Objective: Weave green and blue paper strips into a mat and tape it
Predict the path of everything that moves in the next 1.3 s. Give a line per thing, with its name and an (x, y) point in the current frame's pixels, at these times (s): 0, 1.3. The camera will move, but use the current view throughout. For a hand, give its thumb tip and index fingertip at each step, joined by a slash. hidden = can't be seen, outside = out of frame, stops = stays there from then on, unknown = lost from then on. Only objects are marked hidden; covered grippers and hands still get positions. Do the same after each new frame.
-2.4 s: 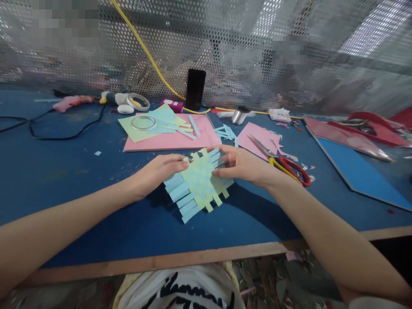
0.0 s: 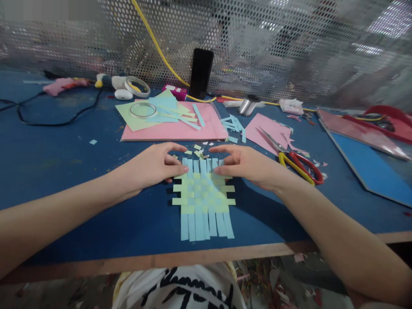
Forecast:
green and blue woven paper mat: (204, 195) (197, 169)
left hand: (195, 171)/(188, 153) (202, 164)/(194, 164)
right hand: (211, 172)/(206, 153) (260, 134)/(257, 141)

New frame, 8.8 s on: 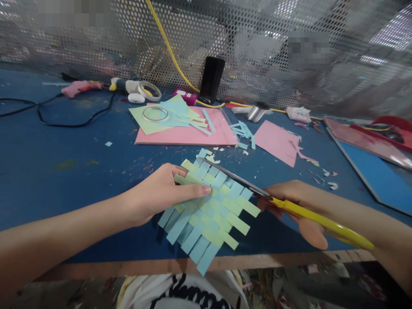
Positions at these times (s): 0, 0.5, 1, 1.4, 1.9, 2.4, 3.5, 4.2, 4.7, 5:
green and blue woven paper mat: hidden (204, 203) (207, 194) (217, 194) (218, 203) (217, 203) (219, 204) (219, 208) (221, 216) (221, 220)
red and yellow handled scissors: (274, 201) (279, 177) (283, 160) stops

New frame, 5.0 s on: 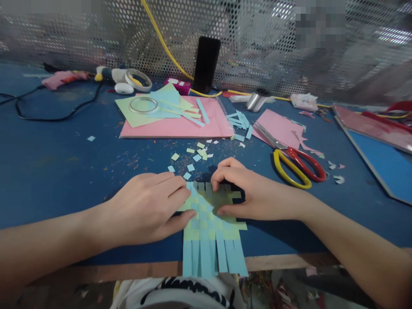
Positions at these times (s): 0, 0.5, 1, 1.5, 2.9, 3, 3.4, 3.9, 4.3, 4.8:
green and blue woven paper mat: (210, 218) (209, 230) stops
thin white tape roll: (144, 105) (144, 105) (144, 105) (144, 105) (144, 105) (144, 105) (144, 105) (165, 111) (189, 118) (206, 165)
left hand: (193, 211)/(186, 201) (177, 173)/(183, 177) (172, 168)/(173, 163) (173, 173)/(174, 177) (187, 222)/(177, 196) (187, 222)/(175, 201) (181, 187)/(168, 180) unknown
right hand: (218, 216)/(217, 195) (219, 227)/(217, 205) (192, 193)/(194, 182) (193, 191)/(195, 191) (227, 212)/(233, 195) (227, 213)/(233, 196) (227, 194)/(233, 187) (233, 165)/(236, 170) (237, 147)/(221, 124) (229, 164)/(213, 146)

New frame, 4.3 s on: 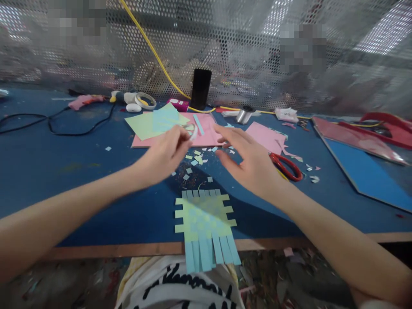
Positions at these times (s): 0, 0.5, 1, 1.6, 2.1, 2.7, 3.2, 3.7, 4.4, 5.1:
thin white tape roll: (187, 132) (201, 167) (190, 158) (206, 151) (189, 177) (187, 165) (185, 165) stops
left hand: (185, 143)/(185, 142) (198, 181)/(202, 186) (198, 181)/(200, 177) (188, 175)/(204, 171) (181, 156)/(187, 155) (202, 184)/(200, 171) (195, 184)/(199, 173) (196, 186)/(199, 170) stops
right hand: (221, 153)/(209, 137) (216, 165)/(204, 152) (206, 176)/(203, 175) (217, 158)/(213, 151) (204, 184)/(196, 159) (207, 173)/(204, 158) (206, 180)/(217, 174) (204, 180)/(212, 172) (204, 179)/(207, 170) (204, 180)/(202, 167)

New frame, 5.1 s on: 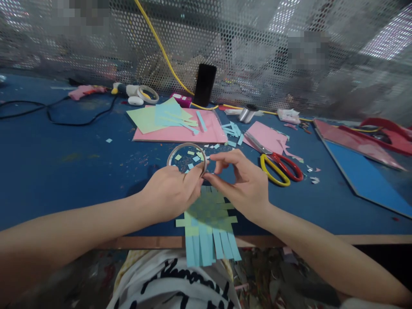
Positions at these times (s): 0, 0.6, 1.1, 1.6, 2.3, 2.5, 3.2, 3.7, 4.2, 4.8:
thin white tape roll: (187, 161) (191, 164) (160, 114) (160, 122) stops
small piece of tape: hidden (201, 180) (210, 162) (220, 184) (218, 189) stops
left hand: (201, 181)/(203, 166) (191, 174)/(185, 193) (165, 125)/(163, 131) (226, 241)/(227, 219) (220, 235)/(214, 220) (219, 235)/(214, 222) (220, 239)/(215, 220) (220, 241)/(214, 222) (221, 241)/(210, 227) (221, 240)/(210, 227)
right hand: (208, 173)/(207, 160) (205, 177)/(202, 182) (216, 163)/(212, 166) (222, 177)/(222, 184) (220, 182)/(222, 191) (220, 183)/(221, 192) (217, 179)/(216, 175) (221, 188)/(223, 196) (218, 185)/(222, 196) (216, 187)/(223, 198)

